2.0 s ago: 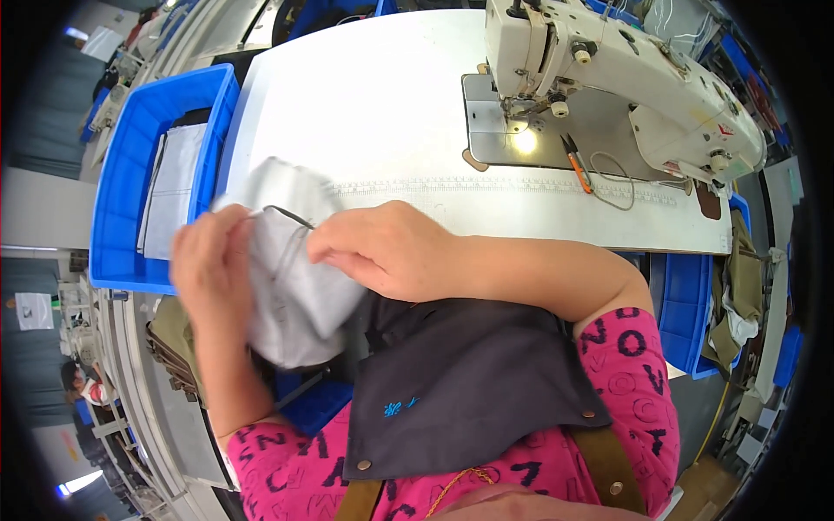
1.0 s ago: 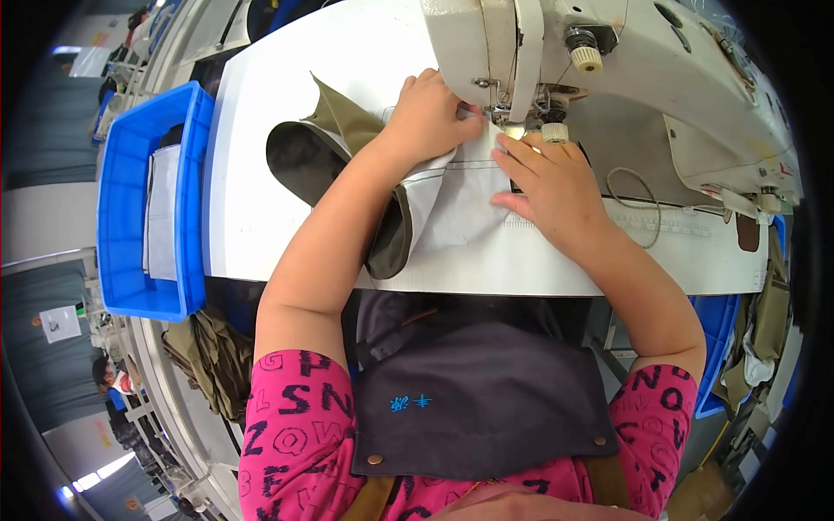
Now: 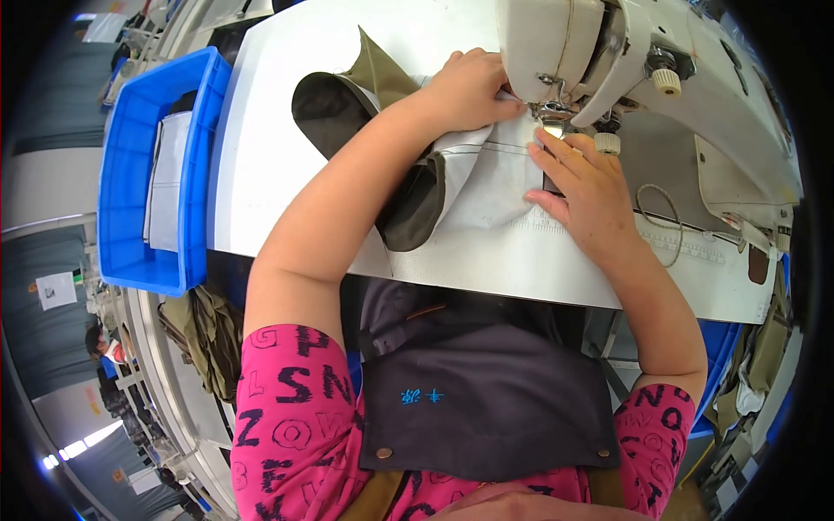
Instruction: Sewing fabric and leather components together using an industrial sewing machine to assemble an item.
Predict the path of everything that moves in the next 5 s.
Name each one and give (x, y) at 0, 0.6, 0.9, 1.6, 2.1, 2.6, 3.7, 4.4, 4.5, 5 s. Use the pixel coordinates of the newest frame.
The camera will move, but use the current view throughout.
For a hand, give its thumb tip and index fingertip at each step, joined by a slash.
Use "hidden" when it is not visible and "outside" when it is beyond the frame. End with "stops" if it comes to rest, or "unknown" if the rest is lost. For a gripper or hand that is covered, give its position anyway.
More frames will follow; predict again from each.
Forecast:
light grey fabric lining with olive flap: (443, 163) (418, 130) (418, 125) (426, 131) (424, 131) (425, 128) (425, 130) (424, 116) (427, 112) (420, 119)
left hand: (518, 109)/(522, 93) (517, 168)/(514, 162) (510, 165)/(530, 160) (500, 170)/(515, 164) (503, 169)/(516, 162) (502, 165)/(517, 158) (517, 168)/(534, 147) (518, 145)/(540, 135) (517, 147)/(542, 141) (505, 139)/(513, 134)
right hand: (535, 196)/(539, 152) (561, 173)/(549, 161) (547, 196)/(535, 189) (541, 197)/(541, 197) (542, 197)/(536, 191) (538, 192)/(539, 199) (551, 195)/(542, 185) (550, 174)/(543, 163) (551, 177)/(540, 164) (545, 180)/(541, 173)

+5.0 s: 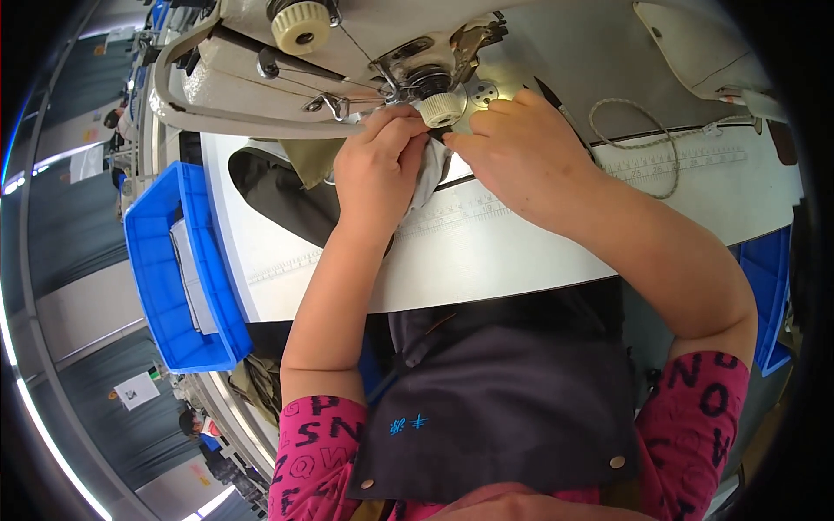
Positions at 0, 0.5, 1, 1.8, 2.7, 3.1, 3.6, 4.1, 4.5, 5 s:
light grey fabric lining with olive flap: (323, 169) (321, 171) (325, 166) (341, 157) (337, 152) (328, 145) (340, 143) (323, 119) (320, 116) (327, 114)
left hand: (421, 137)/(423, 129) (416, 133)/(423, 122) (427, 128)/(423, 123) (443, 140)/(443, 117) (430, 163)/(418, 157) (432, 154)/(433, 134) (439, 173)/(447, 152) (420, 134)/(432, 116) (419, 124)/(429, 110) (422, 124)/(432, 112)
right hand: (480, 158)/(473, 153) (480, 158)/(460, 146) (481, 156)/(474, 155) (476, 178)/(459, 125) (481, 138)/(456, 120) (479, 139)/(472, 136) (489, 154)/(475, 145) (483, 137)/(457, 114) stops

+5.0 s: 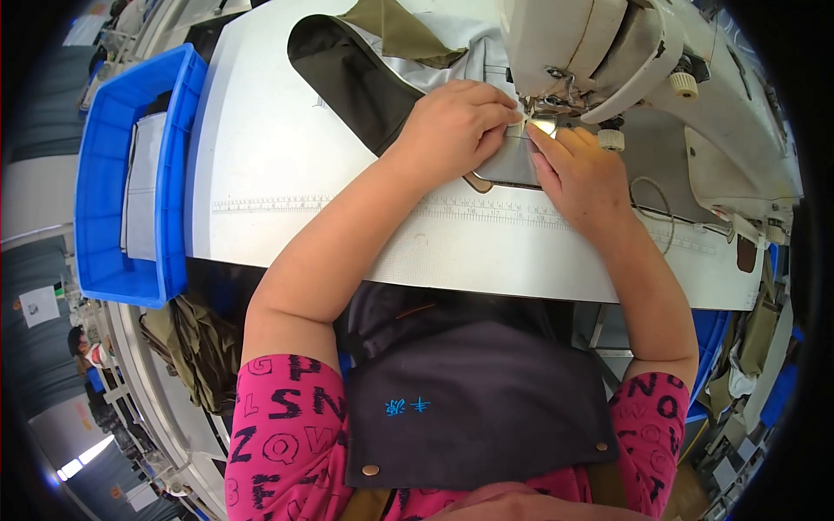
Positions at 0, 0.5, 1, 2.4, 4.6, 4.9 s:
light grey fabric lining with olive flap: (414, 68) (390, 80) (305, 221) (305, 231) (268, 272) (268, 272)
olive fabric bag shell with white strip: (193, 349) (193, 349) (193, 349) (193, 349) (111, 399) (233, 270)
left hand: (498, 124)/(513, 120) (502, 125)/(510, 114) (469, 245)/(474, 229) (402, 160)/(371, 93) unknown
right hand: (539, 158)/(533, 132) (539, 152)/(536, 130) (430, 149)/(418, 127) (498, 253)/(495, 243) (347, 341)/(296, 268) (418, 295)/(395, 230)

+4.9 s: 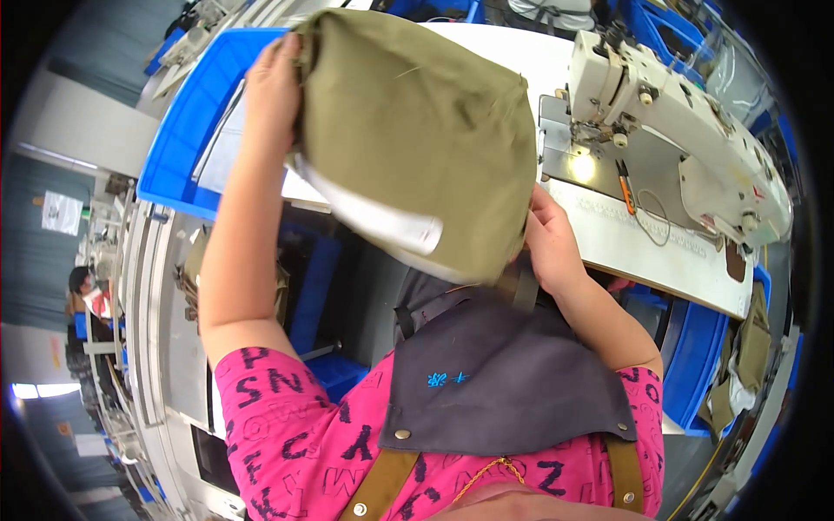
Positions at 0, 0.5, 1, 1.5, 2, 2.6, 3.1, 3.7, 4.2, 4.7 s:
light grey fabric lining with olive flap: (417, 168) (417, 168) (529, 153) (525, 120) (516, 98) (512, 99) (509, 96) (498, 90) (510, 85) (514, 81)
olive fabric bag shell with white strip: (414, 143) (442, 126) (423, 124) (438, 126) (472, 147) (473, 154) (475, 153) (472, 153) (481, 143) (482, 135)
left hand: (289, 39)/(300, 37) (381, 58)/(359, 33) (496, 114)/(498, 106) (508, 122)/(514, 118) (541, 141)/(540, 137) (552, 159)/(541, 150) (549, 160)/(538, 151) (550, 154)/(547, 143) (556, 145)/(559, 123) (558, 142)/(564, 119)
right hand: (505, 217)/(493, 179) (526, 126)/(518, 103) (534, 117)/(536, 117) (521, 160)/(517, 143) (567, 186)/(565, 157) (567, 196)/(559, 177) (569, 194)/(563, 177) (568, 196)/(565, 179) (575, 185)/(571, 166) (576, 183)/(571, 161)

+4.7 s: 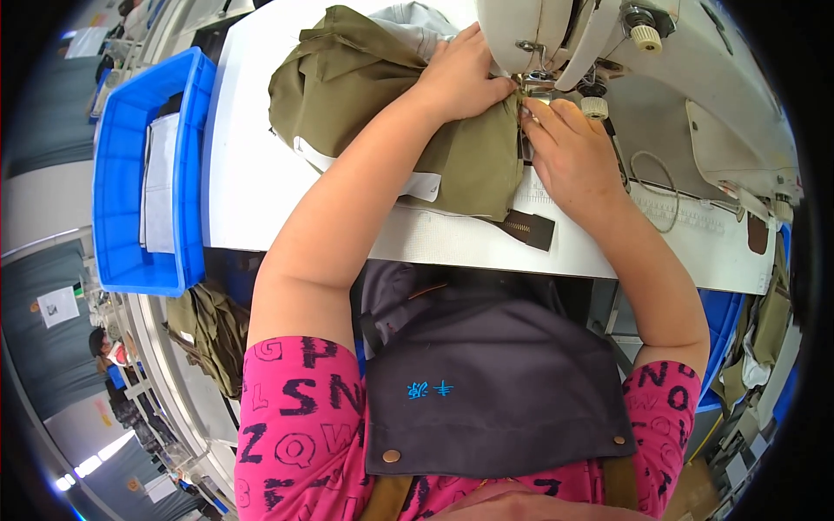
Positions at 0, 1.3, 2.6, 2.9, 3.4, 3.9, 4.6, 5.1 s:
light grey fabric lining with olive flap: (414, 26) (419, 15) (392, 104) (355, 109) (357, 155) (241, 207) (424, 175) (448, 184)
olive fabric bag shell with white strip: (391, 115) (391, 100) (348, 193) (342, 185) (325, 252) (249, 265) (313, 129) (329, 126)
left hand: (509, 89)/(513, 53) (508, 69)/(518, 44) (350, 146)/(365, 118) (248, 117)/(265, 92) (231, 221)/(232, 209) (179, 189)/(173, 172) (446, 103)/(460, 99) (474, 106)/(480, 97)
right hand: (542, 147)/(529, 119) (542, 140)/(528, 112) (510, 138)/(499, 117) (348, 77)/(318, 65) (296, 124)/(278, 111) (156, 166)/(149, 142) (460, 186)/(464, 167) (500, 183)/(495, 145)

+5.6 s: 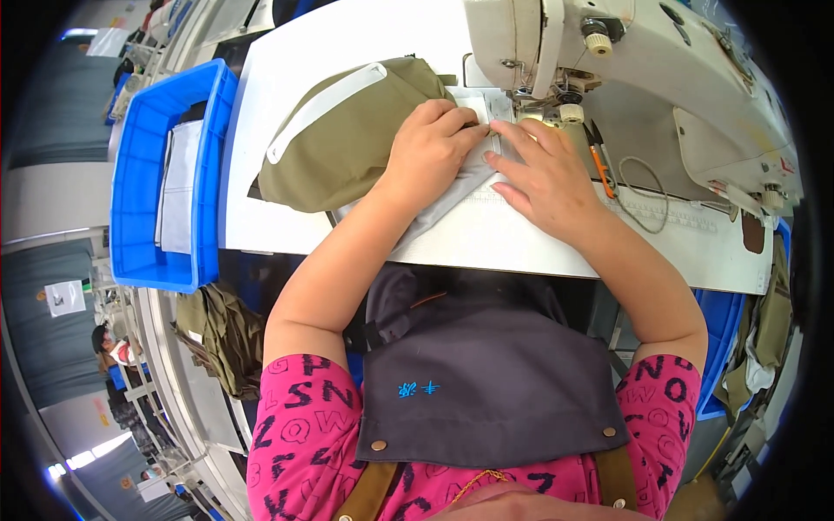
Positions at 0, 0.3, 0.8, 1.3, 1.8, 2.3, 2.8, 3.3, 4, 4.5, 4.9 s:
light grey fabric lining with olive flap: (456, 189) (464, 187) (474, 170) (475, 169) (475, 169) (474, 171) (476, 166) (474, 165) (445, 173) (523, 215) (764, 362)
olive fabric bag shell with white strip: (349, 137) (351, 135) (369, 107) (371, 103) (371, 102) (372, 103) (372, 101) (367, 102) (411, 112) (456, 243) (720, 283)
left hand: (467, 139)/(485, 127) (475, 135)/(487, 119) (495, 116)/(509, 106) (499, 116)/(509, 106) (502, 116)/(508, 106) (503, 115)/(510, 106) (501, 102)/(506, 97) (501, 105)/(505, 100) (410, 90)/(393, 53) (427, 230)/(408, 186) (556, 303)/(552, 182)
right hand: (501, 188)/(495, 158) (503, 187)/(498, 156) (516, 173)/(515, 141) (517, 169)/(516, 138) (519, 167)/(518, 134) unknown

